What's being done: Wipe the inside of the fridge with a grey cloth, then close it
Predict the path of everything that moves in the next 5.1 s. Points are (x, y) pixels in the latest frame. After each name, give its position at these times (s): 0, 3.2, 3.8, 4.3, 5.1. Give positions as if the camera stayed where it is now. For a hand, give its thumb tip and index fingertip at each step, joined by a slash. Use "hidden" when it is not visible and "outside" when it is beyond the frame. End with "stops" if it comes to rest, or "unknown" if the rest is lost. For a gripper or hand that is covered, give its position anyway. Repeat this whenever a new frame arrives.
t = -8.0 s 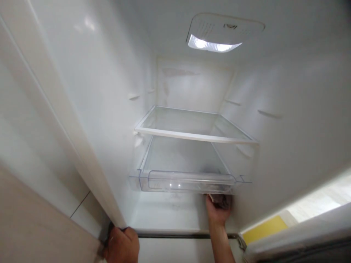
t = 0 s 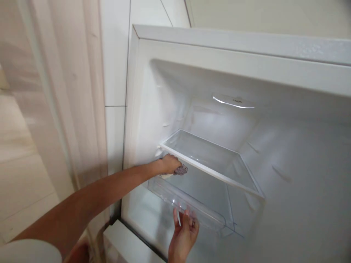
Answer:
grey patterned cloth: (178, 169) (169, 205) (147, 205) (183, 210) (170, 123)
left hand: (175, 174)/(178, 173) (157, 201)/(166, 193) (154, 211)/(151, 204) unknown

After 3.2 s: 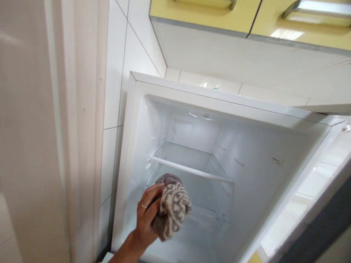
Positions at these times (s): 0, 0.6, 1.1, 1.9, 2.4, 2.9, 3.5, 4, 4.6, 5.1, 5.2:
grey patterned cloth: (171, 207) (149, 215) (183, 207) (160, 137) (168, 126) (173, 124) (186, 135) (195, 144) (165, 146) (182, 158) (191, 158)
left hand: (160, 207)/(166, 197) (158, 217)/(151, 215) unknown

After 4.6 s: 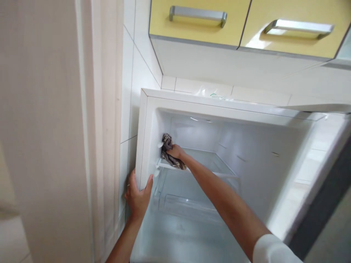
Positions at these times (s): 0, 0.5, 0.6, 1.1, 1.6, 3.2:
grey patterned cloth: (170, 151) (188, 161) (197, 160) (214, 155) (217, 136) (231, 133)
right hand: (167, 151)/(168, 151) (187, 158)/(186, 156) (198, 158)/(198, 156) (216, 155)/(216, 155) (217, 135)/(215, 135) (228, 124)/(232, 124)

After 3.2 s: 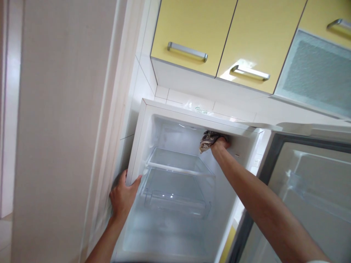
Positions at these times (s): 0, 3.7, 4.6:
grey patterned cloth: (211, 140) outside hidden
right hand: (208, 133)/(212, 133) outside unknown

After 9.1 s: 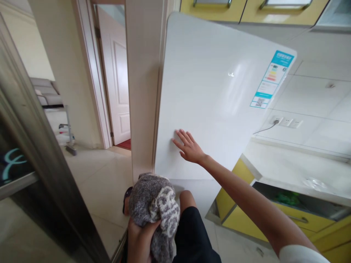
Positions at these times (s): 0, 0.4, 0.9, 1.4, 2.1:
grey patterned cloth: (155, 210) (155, 209) (160, 205) (171, 192) (198, 178)
white fridge door: (214, 102) (214, 110) stops
left hand: (159, 212)/(147, 198) (158, 209)/(148, 200) (161, 189)/(155, 188) (178, 182)/(169, 172) (192, 188)/(180, 176)
right hand: (182, 152)/(173, 140) (187, 143)/(180, 136) (178, 148)/(174, 141) (174, 214)/(168, 169) (205, 178)/(203, 166)

